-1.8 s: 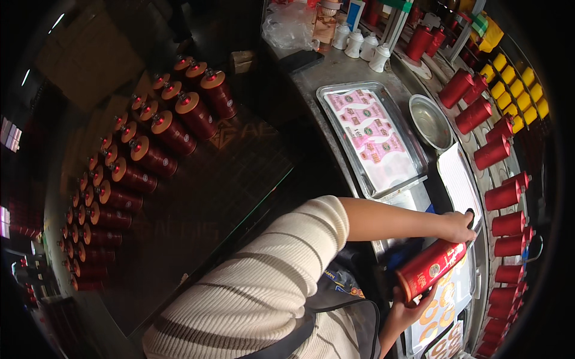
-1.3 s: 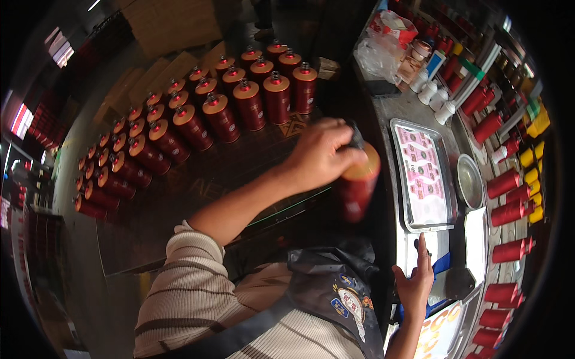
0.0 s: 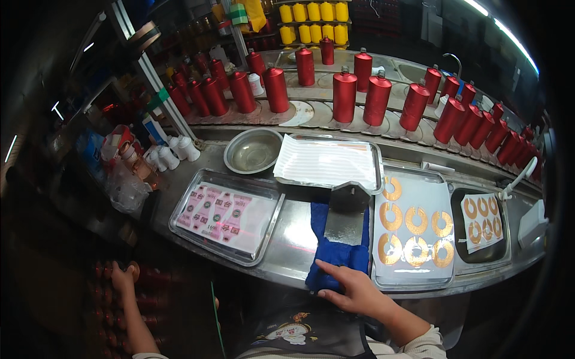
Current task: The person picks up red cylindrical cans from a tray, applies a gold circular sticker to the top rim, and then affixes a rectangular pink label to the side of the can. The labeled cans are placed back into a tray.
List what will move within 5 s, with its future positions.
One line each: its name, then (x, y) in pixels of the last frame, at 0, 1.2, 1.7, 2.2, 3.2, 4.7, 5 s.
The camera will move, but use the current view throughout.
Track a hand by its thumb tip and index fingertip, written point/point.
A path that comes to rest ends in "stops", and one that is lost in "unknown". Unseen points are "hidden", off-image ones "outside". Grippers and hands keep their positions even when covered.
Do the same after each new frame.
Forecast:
red bottle with gold top and printed label: (146, 277) hidden (143, 264) stops
red cylindrical bottle: hidden (249, 141) (276, 206) (275, 208) (275, 208) (264, 229) (265, 229)
gold ring sticker: (391, 188) (391, 188) (379, 190) (410, 192) hidden (412, 195) (412, 195)
dark blue scraper card: hidden (382, 248) (396, 219) (423, 212) (307, 181) (489, 332) (461, 346)
white translucent cover sheet: (325, 162) (325, 162) (325, 162) (325, 162) (308, 160) (494, 317) hidden
left hand: (130, 268)/(112, 263) (246, 148)/(225, 110) (269, 243)/(282, 197) (253, 193)/(247, 179) (271, 180)/(262, 178) (233, 196)/(235, 193) (230, 203)/(229, 195)
right hand: (321, 296)/(319, 262) (371, 248)/(374, 232) (387, 198)/(388, 191) (410, 191)/(413, 181) (281, 176)/(284, 179) (506, 318)/(504, 318) (476, 328)/(477, 330)

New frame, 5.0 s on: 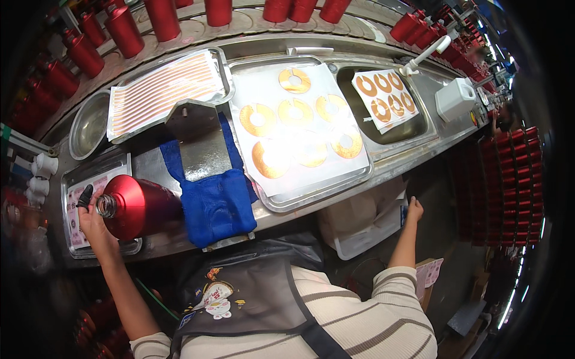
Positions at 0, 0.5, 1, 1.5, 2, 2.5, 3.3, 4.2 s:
gold ring sticker: (295, 81) (299, 80) (340, 77) (244, 137) (181, 247) (153, 188) (145, 196) (145, 191)
dark blue scraper card: (405, 214) (326, 106) (358, 98) (294, 178) (229, 303) (198, 206) hidden (193, 236)
left hand: (96, 197)/(90, 187) (164, 237)/(108, 188) (178, 233)/(124, 178) (182, 224)/(109, 196) (157, 264)/(142, 235) (143, 224)/(111, 206) (142, 229)/(117, 182) (136, 216)/(121, 183)
right hand: (414, 196)/(416, 198) (309, 86)/(329, 70) (350, 77)/(356, 77) (258, 133)/(255, 119) (197, 264)/(180, 227) (155, 167)/(151, 120) (154, 206)/(150, 136) (153, 196)/(154, 136)

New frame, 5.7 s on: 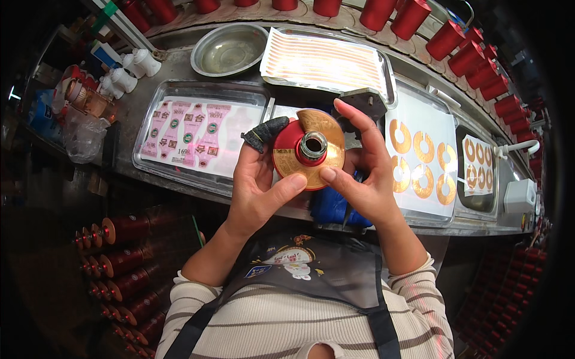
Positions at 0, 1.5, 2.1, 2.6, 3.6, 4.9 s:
dark blue scraper card: (347, 212) (349, 210) (346, 206) (351, 191) (353, 196) (344, 209)
left hand: (302, 179)/(285, 121) (289, 199)/(278, 143) (317, 208)/(300, 181) (324, 185)/(289, 148) (310, 192)/(294, 120) (303, 175)/(301, 121)
right hand: (325, 172)/(339, 105) (326, 173)/(339, 106) (328, 159)/(334, 103) (324, 139)/(320, 94) (330, 151)/(339, 90) (312, 172)/(324, 129)

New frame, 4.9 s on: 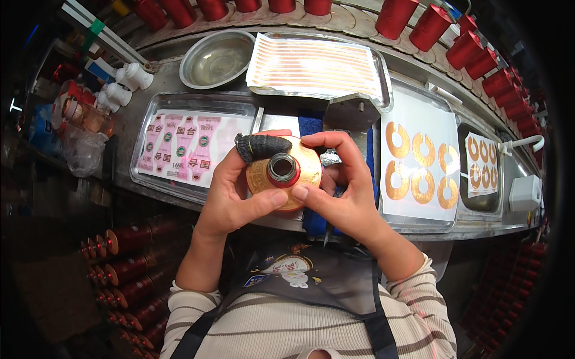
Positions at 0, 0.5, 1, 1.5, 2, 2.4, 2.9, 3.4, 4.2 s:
red cylindrical bottle: (283, 175) (283, 175) (285, 173) (286, 173) (291, 170) (298, 165) (301, 162) (306, 157) (300, 156)
gold ring sticker: (284, 174) (284, 174) (286, 173) (287, 172) (297, 167) (302, 161) (305, 156) (310, 153) (308, 149)
dark blue scraper card: (330, 226) (342, 214) (353, 159) (358, 149) (313, 210) (309, 196) (303, 196) (321, 189) (326, 187)
left hand: (283, 195)/(283, 136) (291, 192)/(284, 132) (290, 194)/(287, 140) (294, 194)/(287, 135) (303, 206)/(287, 142) (316, 194)/(288, 140) (326, 187)/(279, 142) (322, 194)/(273, 128) (329, 195)/(280, 127)
right hand: (295, 189)/(308, 142) (324, 154)/(317, 135) (343, 159)/(353, 140) (346, 151)/(360, 133) (323, 228)/(303, 223) (316, 210)/(301, 210) (312, 208)/(295, 209) (319, 194)/(315, 188) (321, 194)/(318, 185)

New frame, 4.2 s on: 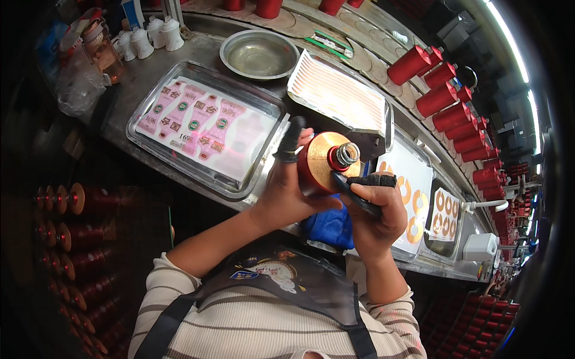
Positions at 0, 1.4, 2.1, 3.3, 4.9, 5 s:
red cylindrical bottle: (325, 164) (320, 164) (321, 164) (320, 149) (358, 190) (358, 190)
gold ring sticker: (333, 161) (322, 163) (325, 162) (324, 128) hidden hidden
dark blue scraper card: (353, 192) (365, 176) (353, 121) (347, 223) (375, 251) (375, 251)
left hand: (339, 204)/(315, 135) (326, 197)/(319, 143) (308, 204)/(314, 149) (335, 174)/(308, 118) (231, 140)/(228, 120) (220, 141)/(216, 118)
right hand: (343, 199)/(353, 188) (358, 170)/(367, 162) (339, 119)/(346, 111) (345, 222)/(355, 206) (374, 217)/(375, 198) (374, 217)/(375, 198)

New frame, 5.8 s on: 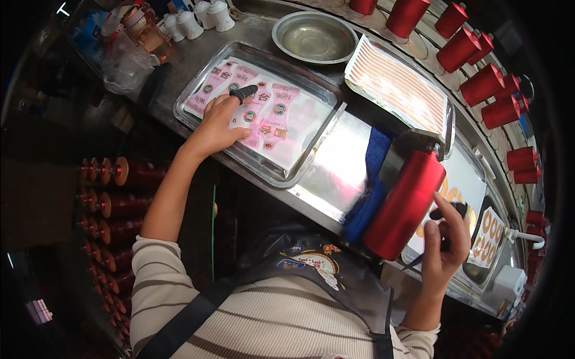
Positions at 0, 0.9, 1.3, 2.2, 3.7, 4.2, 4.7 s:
dark blue scraper card: (417, 260) (325, 172) (324, 171) (325, 154) (304, 137) (302, 138) (299, 142)
pink printed label: (277, 116) (277, 116) (277, 116) (284, 122) (276, 130) stops
left hand: (246, 131)/(245, 102) (260, 119)/(267, 111) (257, 115)/(264, 105) (270, 136)/(271, 116) (269, 116)/(264, 106) stops
right hand: (425, 223)/(436, 197) (297, 153)/(282, 131) (297, 151)/(284, 131) (296, 139)/(301, 117) (277, 123)/(281, 117) (276, 124)/(279, 122) (273, 123)/(275, 119)

